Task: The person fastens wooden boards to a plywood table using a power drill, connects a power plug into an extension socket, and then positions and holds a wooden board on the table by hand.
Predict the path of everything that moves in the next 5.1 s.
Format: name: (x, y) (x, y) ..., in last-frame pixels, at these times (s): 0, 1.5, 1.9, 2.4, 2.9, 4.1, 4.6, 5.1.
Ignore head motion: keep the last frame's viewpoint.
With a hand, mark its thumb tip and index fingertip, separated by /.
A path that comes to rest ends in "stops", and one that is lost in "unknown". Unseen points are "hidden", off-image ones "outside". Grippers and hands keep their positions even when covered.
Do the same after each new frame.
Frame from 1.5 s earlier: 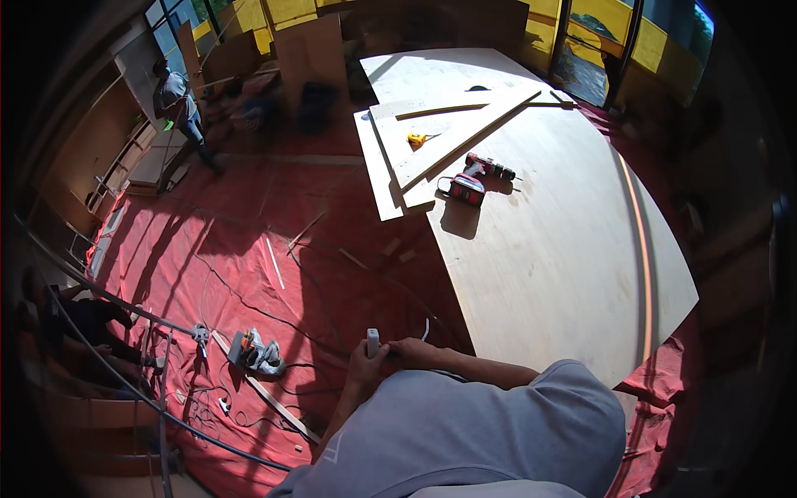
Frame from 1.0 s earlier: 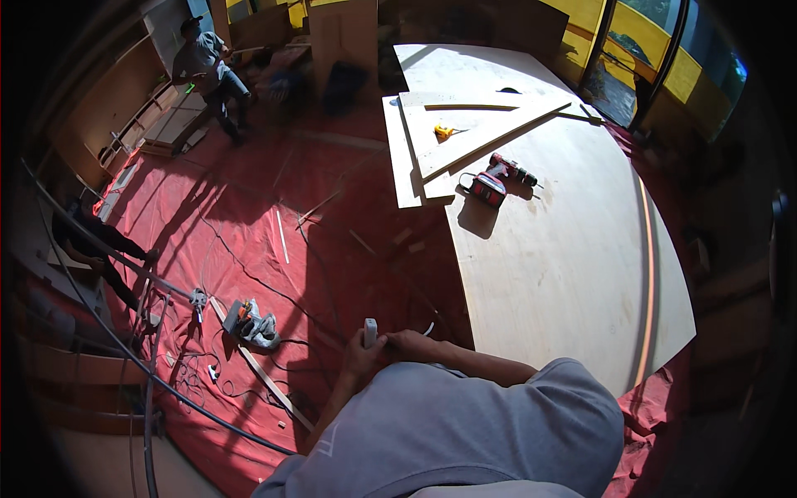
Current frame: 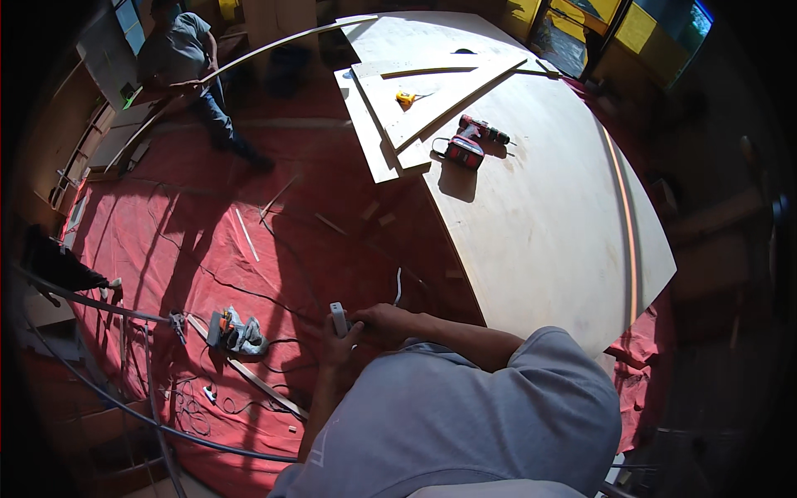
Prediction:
white extension socket: (339, 319) (356, 187) stops
left hand: (359, 324)/(346, 315) (352, 188)/(354, 191) (345, 193)/(351, 197) (343, 188)/(350, 191) (348, 190)/(354, 192) (348, 187)/(354, 190) (351, 185)/(350, 195) (350, 185)/(349, 195)
right hand: (361, 336)/(352, 323) (357, 202)/(358, 195) (350, 208)/(355, 203) stops

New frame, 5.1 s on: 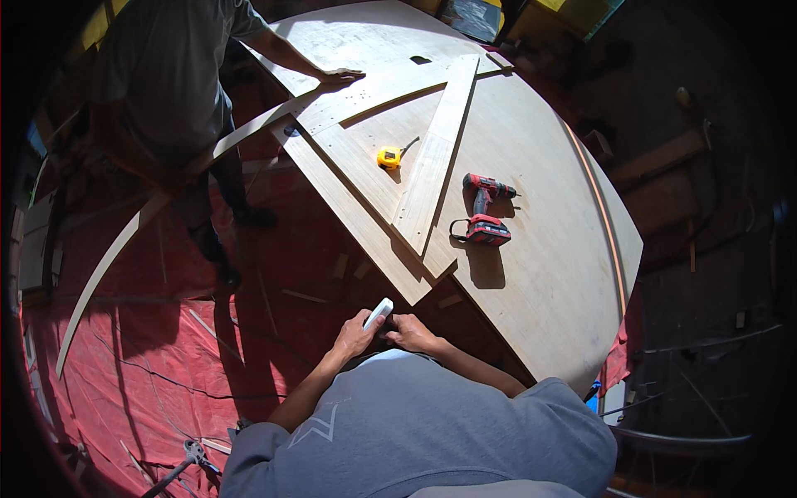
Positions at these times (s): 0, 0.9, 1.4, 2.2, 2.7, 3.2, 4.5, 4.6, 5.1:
white extension socket: (379, 314) (374, 315) (351, 303) (446, 221) (504, 388) (533, 269) (527, 291) stops
black power plug with cord: (389, 326) (386, 324) (365, 316) (450, 232) (498, 257) (538, 279) (535, 301) stops
left hand: (383, 317)/(374, 318) (378, 318)/(372, 317) (354, 306)/(353, 315) (451, 215)/(433, 228) (511, 391)/(494, 389) (536, 262)/(518, 267) (510, 339)/(493, 330) (512, 354)/(495, 349) (524, 366)/(503, 363)
right hand: (384, 334)/(383, 326) (381, 333)/(381, 324) (383, 145)/(387, 216) (446, 437)/(441, 444) (451, 441)/(443, 449) (499, 425)/(493, 430) (550, 445)/(547, 450) (553, 438)/(550, 445) (576, 435)/(572, 438)

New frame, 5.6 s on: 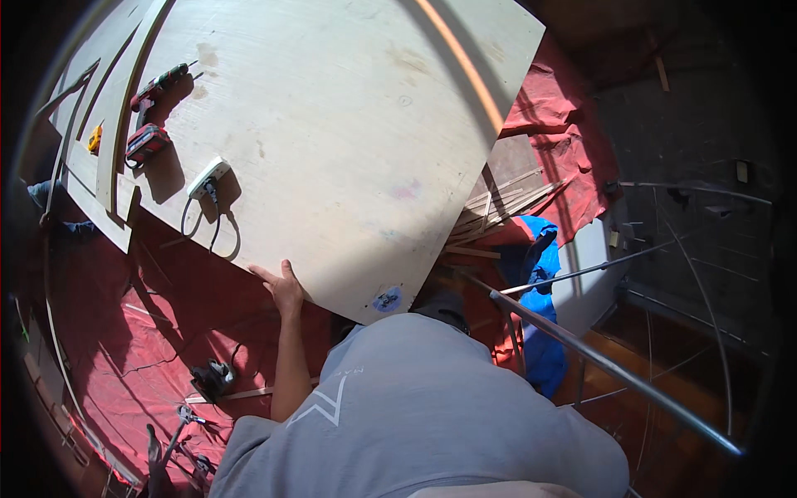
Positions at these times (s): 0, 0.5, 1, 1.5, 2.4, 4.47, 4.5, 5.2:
left hand: (286, 261)/(251, 268) (293, 259)/(254, 265) (307, 245)/(276, 259) (538, 85)/(535, 66) outside outside outside outside
right hand: (503, 348)/(503, 351) (508, 313)/(509, 315) (505, 192)/(499, 190) (577, 116)/(569, 116) (580, 76)/(580, 80) outside outside outside

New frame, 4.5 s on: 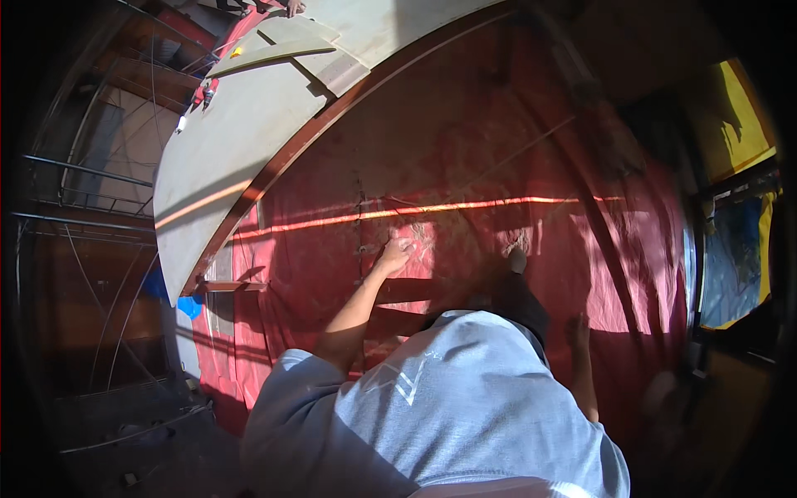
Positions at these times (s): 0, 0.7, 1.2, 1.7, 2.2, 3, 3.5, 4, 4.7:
left hand: (417, 245)/(412, 243) (367, 239)/(361, 239) (321, 61)/(312, 58) (330, 51)/(319, 51) (330, 55)/(318, 55) (336, 59)/(323, 59) (346, 61)/(331, 61) (358, 62)/(345, 62) (368, 65)/(347, 62)
right hand: (568, 320)/(571, 312) (461, 138)/(462, 147) (478, 187)/(476, 202) (472, 179)/(467, 192) (467, 164)/(464, 177) (459, 147)/(457, 158) (445, 106)/(439, 120) (354, 43)/(353, 47) (327, 57)/(324, 50)

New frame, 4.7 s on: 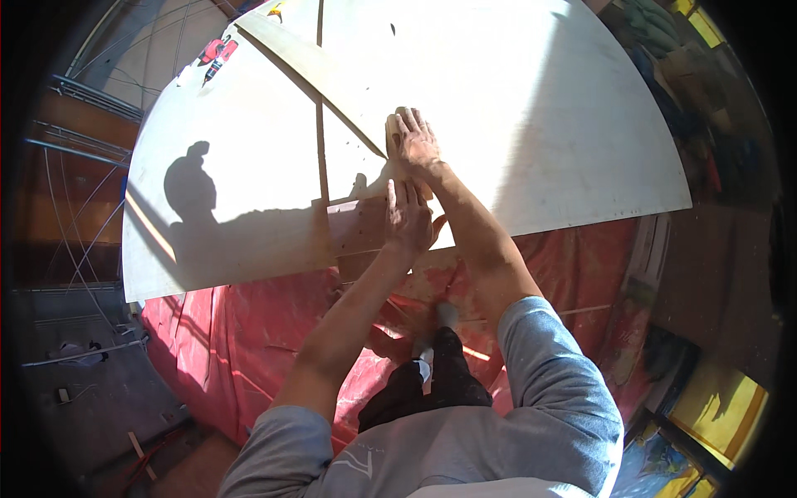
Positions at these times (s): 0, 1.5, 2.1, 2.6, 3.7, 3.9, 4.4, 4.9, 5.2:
long thin wooden strip: (398, 106) (396, 76) (389, 69) (393, 77) (389, 72) (391, 79) (393, 86) (391, 86) (400, 97)
left hand: (443, 218)/(416, 188) (406, 118)/(392, 82) (407, 121)/(393, 85) (406, 125)/(393, 86) (411, 106)/(399, 77) (396, 87)/(385, 52) (399, 96)/(383, 63) (398, 98)/(381, 66) (402, 102)/(386, 69)
right hand: (397, 136)/(400, 114) (406, 161)/(406, 133) (406, 165)/(407, 137) unknown

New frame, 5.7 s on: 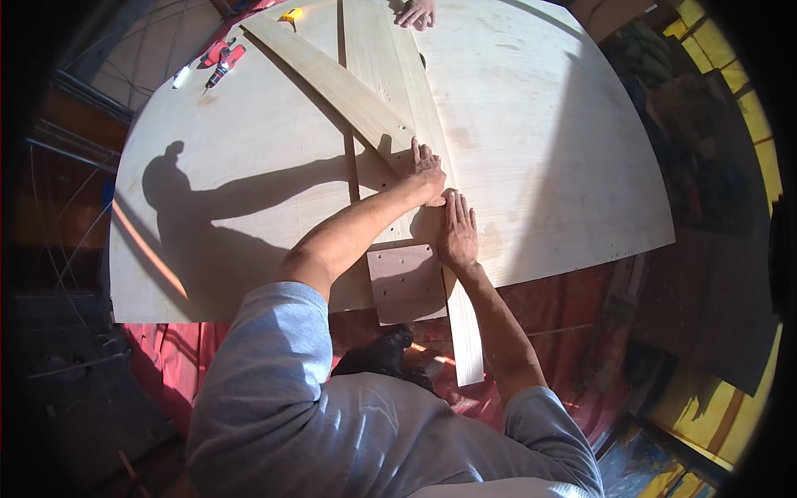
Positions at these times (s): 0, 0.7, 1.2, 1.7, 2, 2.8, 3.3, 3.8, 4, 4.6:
long thin wooden strip: (445, 199) (447, 198) (448, 196) (444, 197) (444, 201) (443, 212) (443, 217) (445, 224) (446, 229) (447, 231)
left hand: (439, 204)/(435, 157) (437, 215)/(436, 165) (439, 164)/(425, 114) unknown
right hand: (441, 221)/(454, 193) (439, 237)/(451, 207) (442, 240)/(452, 210) (448, 257)/(451, 228) (448, 258)/(452, 230) (452, 278)/(454, 250) unknown

